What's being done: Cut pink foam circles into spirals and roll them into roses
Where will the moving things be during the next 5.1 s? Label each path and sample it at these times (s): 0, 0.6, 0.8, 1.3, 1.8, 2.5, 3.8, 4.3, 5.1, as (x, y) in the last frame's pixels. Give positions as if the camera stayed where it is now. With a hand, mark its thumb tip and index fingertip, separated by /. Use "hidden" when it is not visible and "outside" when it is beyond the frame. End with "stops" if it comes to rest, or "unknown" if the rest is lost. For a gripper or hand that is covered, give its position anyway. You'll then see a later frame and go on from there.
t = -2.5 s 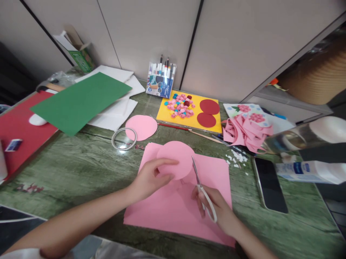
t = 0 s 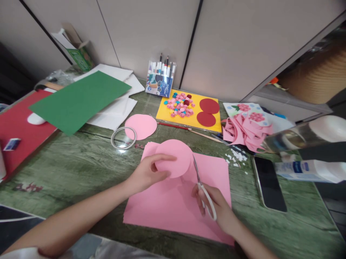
right hand: (198, 188)/(197, 200) (199, 188)/(196, 199) (199, 189)/(197, 200) (199, 189)/(195, 199) (199, 188)/(195, 198) (199, 188)/(195, 198) (202, 197)/(192, 205) (201, 195)/(193, 203) (199, 192)/(191, 202)

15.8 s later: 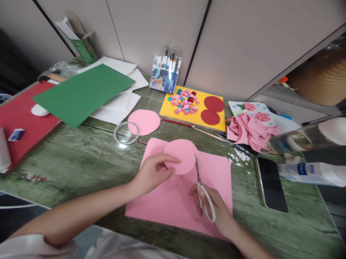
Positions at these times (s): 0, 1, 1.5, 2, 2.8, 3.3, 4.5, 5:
pink foam circle: (180, 156) (180, 157) (180, 155) (180, 156) (180, 156) (180, 155) (175, 150) (178, 153)
left hand: (172, 169)/(180, 162) (172, 169)/(180, 164) (174, 169)/(178, 161) (173, 169)/(179, 160) (173, 169)/(179, 160) (170, 168)/(179, 158) (169, 161)/(174, 151) (171, 165)/(176, 155)

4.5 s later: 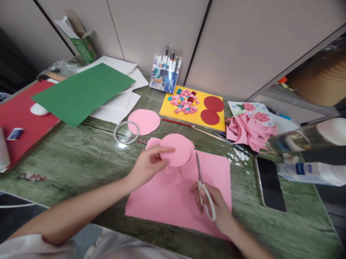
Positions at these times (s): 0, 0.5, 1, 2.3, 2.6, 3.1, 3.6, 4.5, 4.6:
white-handled scissors: (202, 186) (203, 186) (202, 186) (203, 186) (202, 186) (211, 179) (230, 169) (200, 194) (200, 194)
left hand: (169, 161)/(174, 151) (172, 164)/(176, 154) (172, 165)/(177, 155) (173, 166)/(178, 157) (173, 165)/(178, 156) (172, 164)/(177, 154) (171, 164)/(176, 155) (170, 160)/(172, 149) (172, 163)/(174, 151)
right hand: (200, 188)/(193, 195) (199, 187)/(193, 194) (199, 187)/(193, 194) (200, 187)/(193, 194) (200, 187)/(193, 194) (212, 179)/(201, 184) (239, 166)/(221, 167) (203, 199)/(190, 207) (204, 199)/(191, 207)

